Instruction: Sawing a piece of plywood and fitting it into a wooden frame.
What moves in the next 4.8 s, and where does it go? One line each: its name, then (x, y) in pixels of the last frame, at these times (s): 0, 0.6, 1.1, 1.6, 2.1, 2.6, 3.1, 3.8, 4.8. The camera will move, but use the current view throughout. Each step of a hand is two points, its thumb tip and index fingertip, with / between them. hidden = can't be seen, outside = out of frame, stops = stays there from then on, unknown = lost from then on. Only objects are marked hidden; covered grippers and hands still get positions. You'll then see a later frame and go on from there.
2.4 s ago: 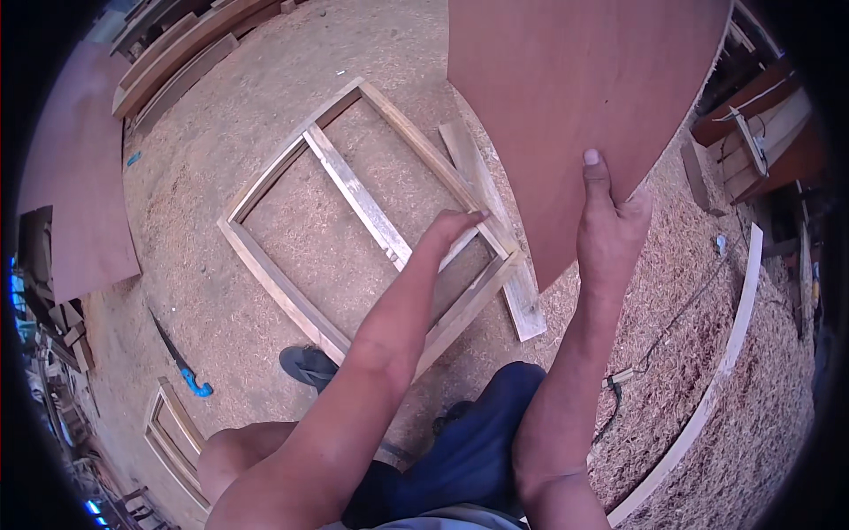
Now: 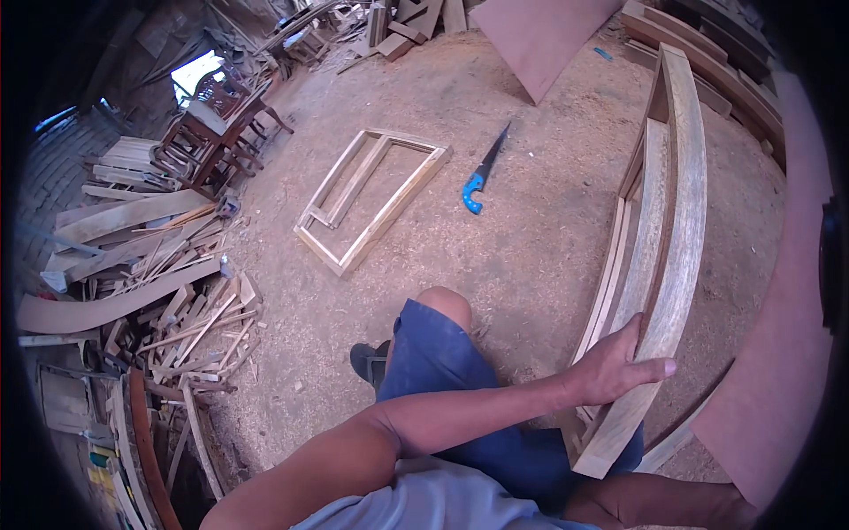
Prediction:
reddish plywood sheet: hidden hidden hidden hidden hidden hidden (793, 330) (613, 220) (625, 306)
wooden frame with crossbar: (643, 258) (659, 269) (630, 267) (610, 265) (620, 259) (613, 223) (548, 230) hidden (562, 82)
left hand: (671, 365)/(657, 321) (675, 378)/(673, 337) (648, 379)/(654, 348) (647, 346)/(639, 348) (658, 324)/(643, 326) (647, 231)/(649, 278) (613, 187)/(658, 251) (517, 173)/(560, 193) (598, 283)/(594, 287)

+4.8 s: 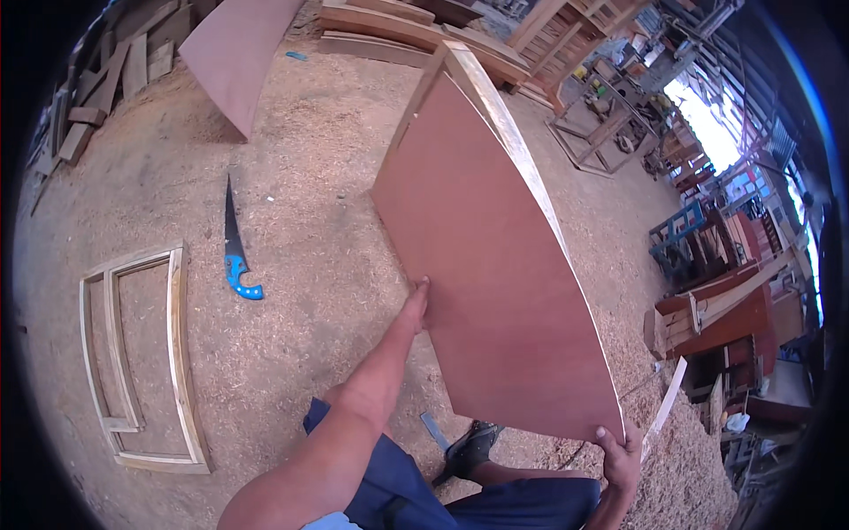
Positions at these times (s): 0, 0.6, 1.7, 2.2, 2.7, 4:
reddish plywood sheet: (491, 278) (496, 285) (479, 299) (479, 269) (475, 265) (502, 256)
wooden frame with crossbar: (497, 126) (497, 126) (497, 126) (497, 126) (518, 195) (545, 174)
left hand: (430, 276)/(414, 279) (435, 287)/(432, 293) (415, 290)/(408, 317) (429, 277)/(431, 291) (423, 266)/(419, 272) (461, 305)/(418, 283)
right hand: (601, 433)/(601, 422) (602, 446)/(602, 437) (569, 455)/(578, 456) (588, 416)/(600, 409) (583, 378)/(595, 346) (590, 289)/(585, 291)

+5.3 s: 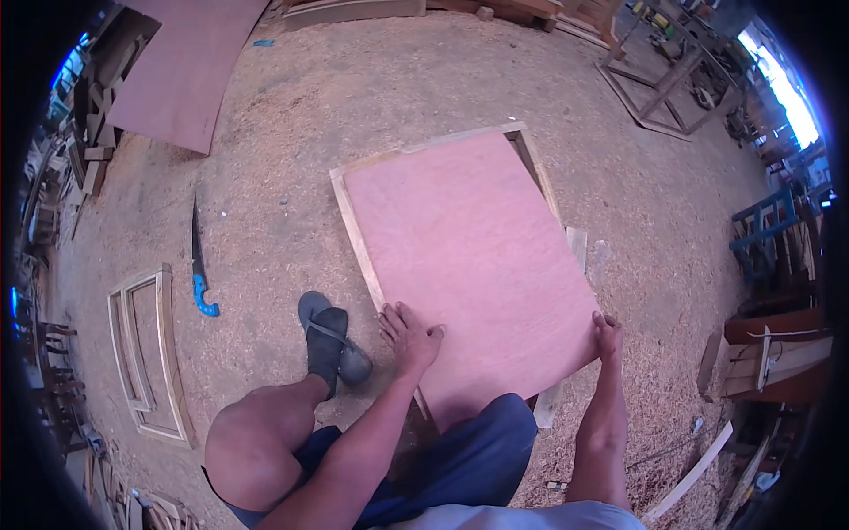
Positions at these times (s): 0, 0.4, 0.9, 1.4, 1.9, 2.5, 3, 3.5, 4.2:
reddish plywood sheet: (467, 265) (464, 266) (472, 270) (481, 276) (481, 275) (481, 277) (474, 278) (472, 273) (466, 266)
left hand: (442, 328)/(396, 305) (388, 246)/(364, 218) (382, 228)/(359, 182) (387, 217)/(363, 175) (369, 221)/(349, 179) (367, 218)/(348, 177) (379, 253)/(345, 234) (409, 369)/(378, 342) (432, 390)/(405, 374)
right hand: (597, 314)/(596, 319) (597, 313)/(597, 318) (594, 325)/(593, 328) (534, 400)/(530, 406) (511, 395)/(503, 406) (513, 393)/(506, 405) (500, 376)/(493, 395) (576, 345)/(588, 340) (584, 344)/(603, 331)

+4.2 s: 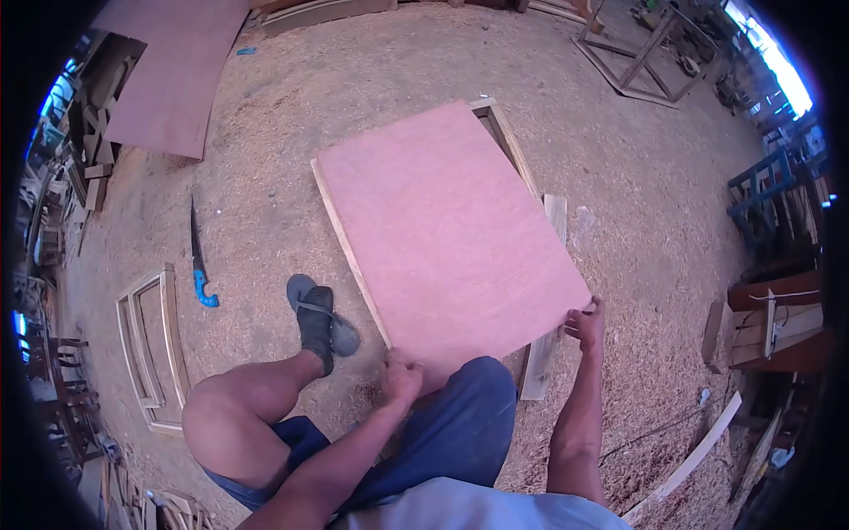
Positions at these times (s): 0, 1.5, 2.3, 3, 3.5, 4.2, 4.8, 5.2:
reddish plywood sheet: (444, 238) (453, 249) (462, 252) (427, 220) (417, 209) (417, 203) (414, 199) (409, 197)
wooden frame with crossbar: (352, 258) (362, 272) (366, 270) (397, 141) (400, 149) (407, 153) (413, 162) (420, 168)
left hand: (419, 363)/(392, 349) (401, 332)/(397, 337) (313, 172)/(307, 163) (336, 187)/(317, 181) (335, 183)/(315, 174) (336, 179)/(323, 171) stops
right hand: (572, 311)/(593, 298) (585, 315)/(611, 306) (594, 294)/(622, 285) (501, 150)/(519, 152) (500, 139)/(510, 159) (497, 139)/(503, 157) (496, 137)/(502, 153) (493, 138)/(499, 147)

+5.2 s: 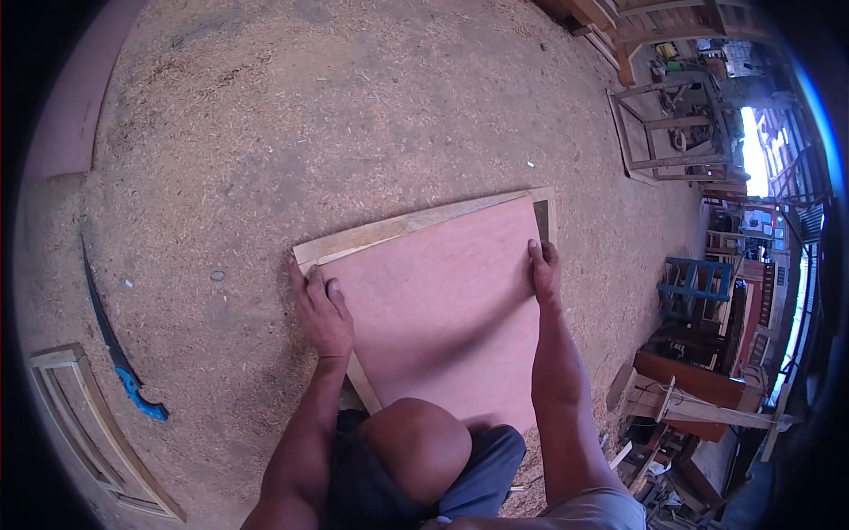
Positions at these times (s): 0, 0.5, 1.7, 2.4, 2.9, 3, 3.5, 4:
reddish plywood sheet: (438, 318) (446, 311) (452, 302) (478, 304) (478, 306) (484, 306) (459, 296) (461, 302)
right hand: (534, 241)/(530, 244) (493, 302)/(525, 266) (457, 335)/(498, 292) (699, 352)/(691, 357) unknown

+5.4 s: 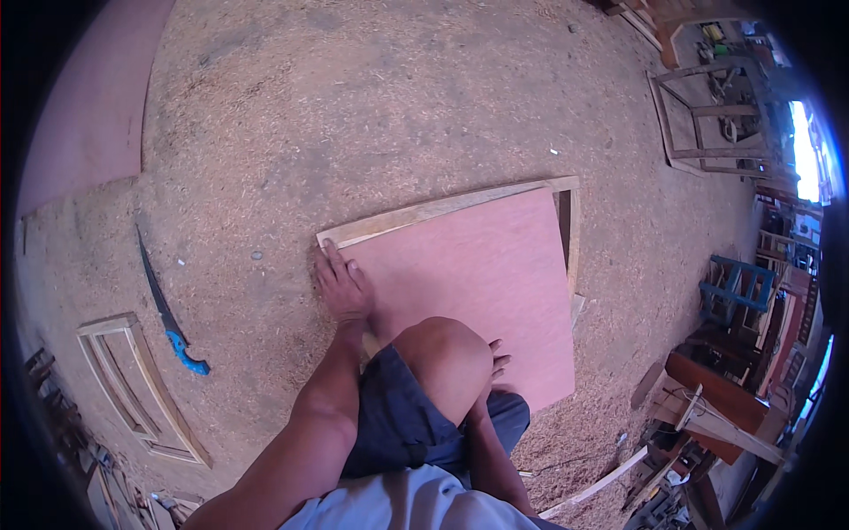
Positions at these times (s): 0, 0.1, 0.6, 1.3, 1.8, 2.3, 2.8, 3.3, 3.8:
reddish plywood sheet: (467, 285) (475, 285) (472, 286) (477, 285) (475, 287) (477, 288) (472, 300) (474, 314) (461, 302)
left hand: (352, 263)/(325, 240) (361, 260)/(334, 237) (356, 261)/(330, 240) (360, 260)/(332, 239) (373, 260)/(330, 239) (373, 258)/(332, 237) (371, 254)/(331, 231) (339, 210)/(289, 193) (379, 263)/(340, 254)
right hand: (462, 362)/(495, 345) (470, 362)/(501, 344) (464, 362)/(502, 346) (470, 360)/(503, 343) (465, 361)/(500, 342) (463, 358)/(504, 341) (450, 361)/(507, 340) (439, 356)/(494, 336) (533, 408)/(527, 405)

